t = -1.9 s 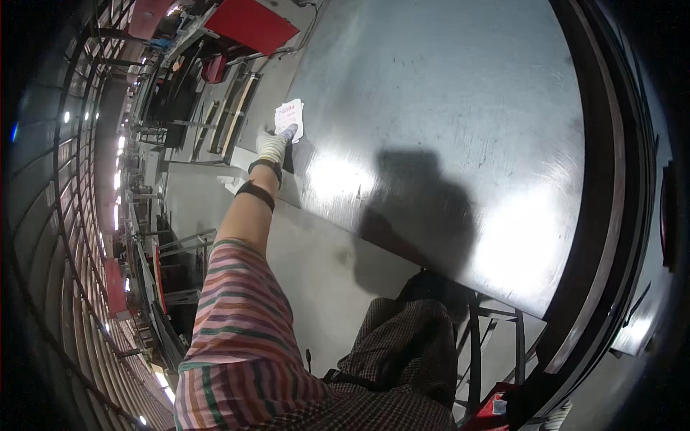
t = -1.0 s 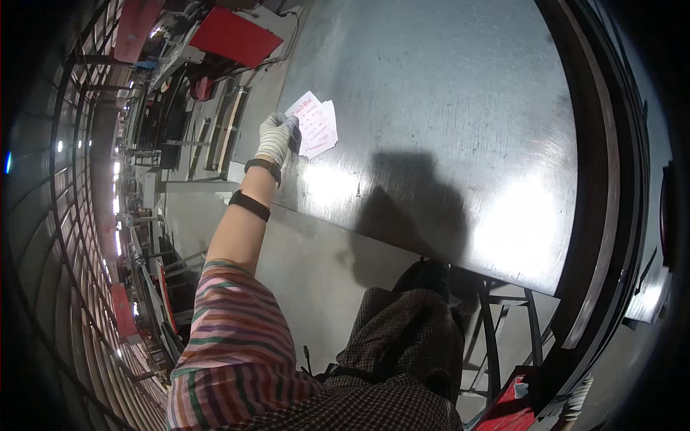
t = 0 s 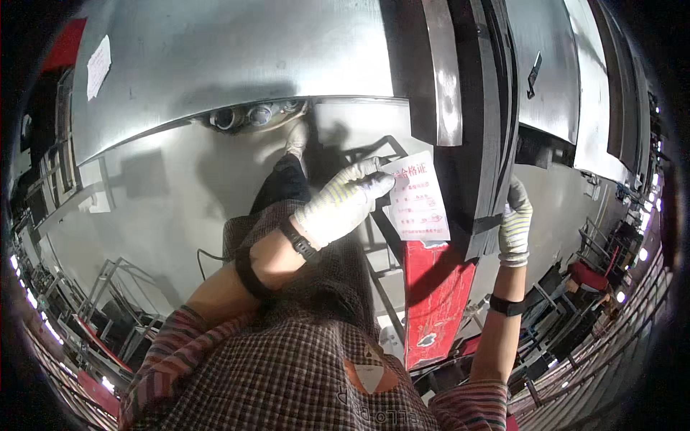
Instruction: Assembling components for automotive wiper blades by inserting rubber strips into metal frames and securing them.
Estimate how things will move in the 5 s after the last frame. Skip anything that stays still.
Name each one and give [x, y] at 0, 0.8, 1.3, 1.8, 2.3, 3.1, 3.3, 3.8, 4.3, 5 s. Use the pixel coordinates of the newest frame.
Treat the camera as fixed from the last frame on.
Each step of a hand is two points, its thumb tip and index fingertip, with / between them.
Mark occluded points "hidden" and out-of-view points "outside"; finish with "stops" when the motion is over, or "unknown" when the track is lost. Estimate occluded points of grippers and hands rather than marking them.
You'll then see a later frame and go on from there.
white paper label with red print: [418, 196] [430, 194] [440, 191] [431, 173] [437, 165] hidden hidden hidden hidden hidden
large bundle of black rubber strips: [487, 113] [475, 136] [474, 140] [466, 105] [475, 99] [458, 80] [464, 76] [438, 43] [491, 40] [470, 15]
roll of black tape: hidden hidden [387, 187] [495, 241] [507, 234] [461, 179] [443, 171] [562, 117] [557, 82] [557, 82]
flat black knife blade: [534, 75] [534, 75] [534, 75] [534, 75] [534, 75] [534, 75] [534, 75] [534, 75] [528, 68] [555, 106]
left hand: [379, 182]/[397, 181] [401, 174]/[416, 162] [385, 179]/[395, 181] [468, 265]/[491, 202] [460, 252]/[472, 207] [453, 222]/[471, 214] [453, 224]/[472, 215] [449, 242]/[459, 232] [469, 139]/[529, 125] [465, 85]/[488, 94]
right hand: [507, 197]/[507, 178] [444, 226]/[505, 215] [443, 227]/[505, 216] [449, 220]/[474, 215] [492, 254]/[504, 231] [450, 188]/[443, 180] [431, 193]/[420, 176] [540, 125]/[544, 97] [520, 74]/[523, 81] [550, 123]/[554, 121]

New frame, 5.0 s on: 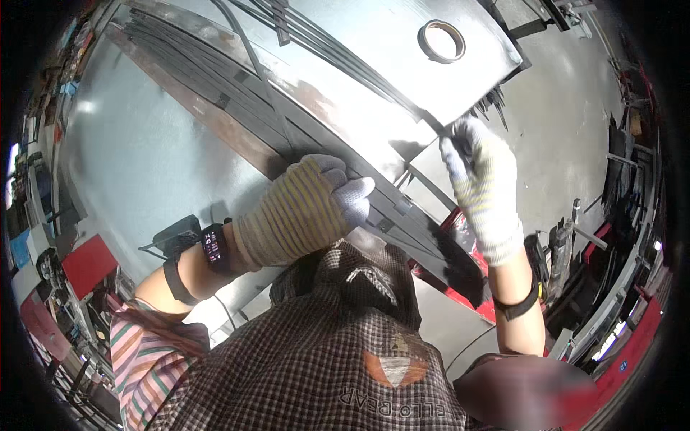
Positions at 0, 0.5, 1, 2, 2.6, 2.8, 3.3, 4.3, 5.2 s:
large bundle of black rubber strips: [307, 151] [306, 138] [300, 137] [296, 133] [323, 136] [326, 147] [333, 160] stops
flat black knife blade: [437, 126] [413, 217] [410, 221] [404, 221] [398, 75] [389, 64] [401, 71] stops
left hand: [346, 219]/[366, 206] [355, 217]/[375, 202] [353, 215]/[372, 201] [345, 204]/[368, 197] [352, 204]/[366, 185] [360, 199]/[372, 182] [358, 196]/[372, 180] [358, 173]/[370, 164] [372, 191]/[374, 182]
right hand: [447, 142]/[450, 133] [425, 238]/[428, 223] [424, 251]/[423, 224] [420, 239]/[417, 223] [413, 89]/[414, 77] [397, 98]/[398, 82] [435, 249]/[446, 224] [426, 246]/[435, 233] [424, 242]/[439, 229]

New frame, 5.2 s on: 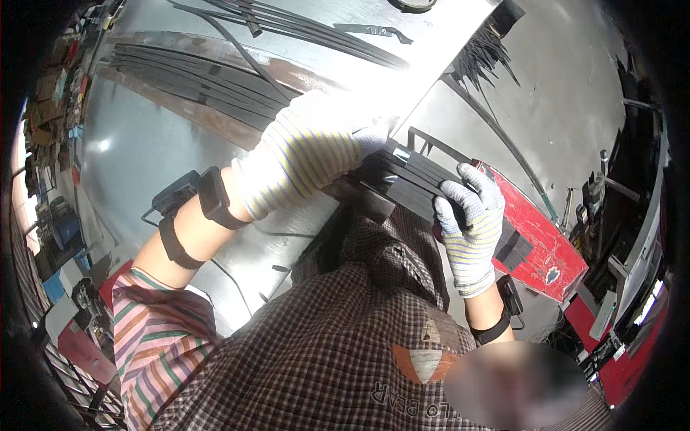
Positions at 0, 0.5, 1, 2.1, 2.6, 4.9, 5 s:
large bundle of black rubber strips: [313, 127] [307, 125] [310, 128] [310, 122] [289, 119] [292, 125] [296, 127]
left hand: [364, 153]/[364, 143] [366, 147]/[365, 141] [358, 152]/[352, 142] [368, 190]/[393, 128] [361, 178]/[375, 159] [415, 211]/[430, 145] [420, 218]/[435, 147]
right hand: [438, 201]/[450, 183] [438, 195]/[458, 170] [437, 224]/[463, 186] [395, 214]/[413, 149] [413, 209]/[445, 151] [392, 209]/[426, 152] [399, 203]/[433, 149]

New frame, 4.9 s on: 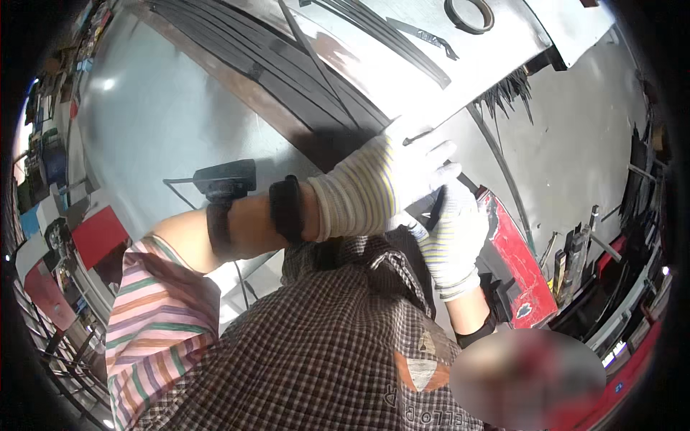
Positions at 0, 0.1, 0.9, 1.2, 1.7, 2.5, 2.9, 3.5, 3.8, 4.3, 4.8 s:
large bundle of black rubber strips: [323, 108] [326, 110] [346, 144] [371, 170] [399, 181] [403, 227] [403, 227] [410, 209] [400, 206] [404, 200] [394, 173]
roll of black tape: [469, 13] [469, 13] [469, 13] [496, 50] [516, 242] [492, 308] [479, 180] [470, 187] stops
left hand: [422, 224]/[452, 164] [424, 231]/[456, 167] [439, 244]/[459, 210] [452, 238]/[472, 212] [450, 230]/[467, 201] [462, 330]/[456, 328] [407, 321]/[405, 320] [380, 288]/[383, 291] [408, 220]/[410, 221] [434, 267]/[444, 261] [443, 229]/[462, 213]
right hand: [398, 215]/[445, 169] [405, 211]/[453, 168] [494, 60]/[490, 34] [500, 67]/[500, 58] [511, 256]/[522, 220] [508, 342]/[521, 303] [477, 176]/[481, 166] [444, 249]/[465, 224] [445, 251]/[462, 221] [446, 251]/[460, 224] [470, 209]/[469, 181]

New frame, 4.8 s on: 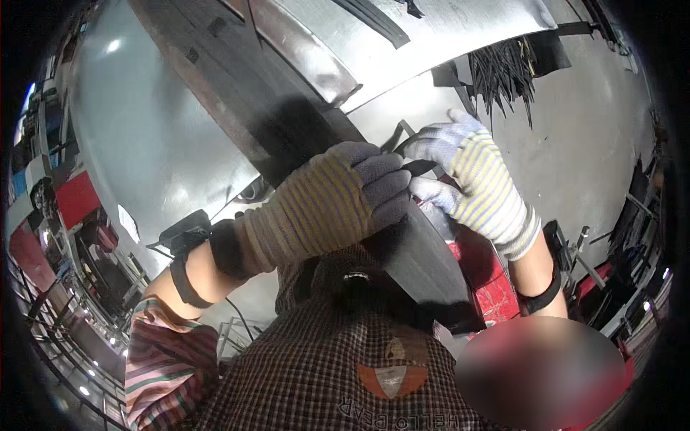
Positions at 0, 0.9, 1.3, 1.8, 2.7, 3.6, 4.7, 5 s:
large bundle of black rubber strips: [296, 135] [295, 123] [295, 130] [279, 116] [215, 50] [216, 33] [215, 47] [232, 53]
roll of black tape: [425, 164] [366, 169] [453, 109] outside [446, 1] stops
flat black knife blade: [411, 6] [411, 6] [411, 6] [411, 6] outside [254, 70] [361, 1] outside
left hand: [375, 216]/[402, 199] [362, 229]/[390, 214] [379, 238]/[420, 218] [394, 238]/[435, 191] [239, 74]/[256, 57] [235, 90]/[244, 77] [212, 117]/[217, 103] [206, 152]/[218, 130]
right hand: [413, 194]/[416, 158] [386, 187]/[384, 184] [456, 113]/[437, 98] [439, 23]/outside outside [281, 87]/[298, 78] [393, 16]/outside [298, 47]/[285, 14]

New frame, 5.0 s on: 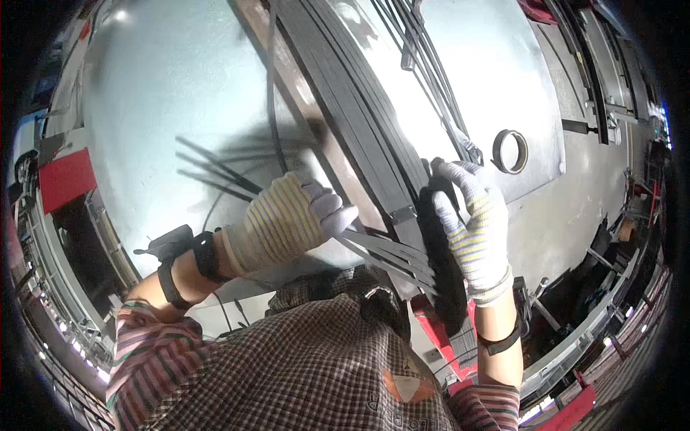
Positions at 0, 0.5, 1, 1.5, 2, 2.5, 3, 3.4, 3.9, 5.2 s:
large bundle of black rubber strips: [372, 151] [372, 127] [384, 119] [367, 89] [361, 90] [345, 85] [300, 78] [389, 170] [419, 229] [414, 228]
flat black knife blade: [461, 142] [476, 153] [484, 159] [457, 50] outside hidden hidden hidden hidden hidden
left hand: [318, 227]/[341, 215] [312, 61]/[304, 35] [312, 31]/outside [314, 30]/outside [322, 29]/outside [304, 21]/outside [280, 76]/[293, 14] [364, 183]/[383, 169] [382, 75]/[397, 71] [374, 250]/[385, 236]
right hand: [446, 193]/[449, 166] [412, 89]/[411, 63] [478, 172]/[487, 162] [471, 77]/[464, 58] [350, 3]/outside [329, 13]/[333, 10] [352, 268]/[356, 246] [357, 303]/[362, 295] [367, 316]/[365, 306] [387, 332]/[378, 309]

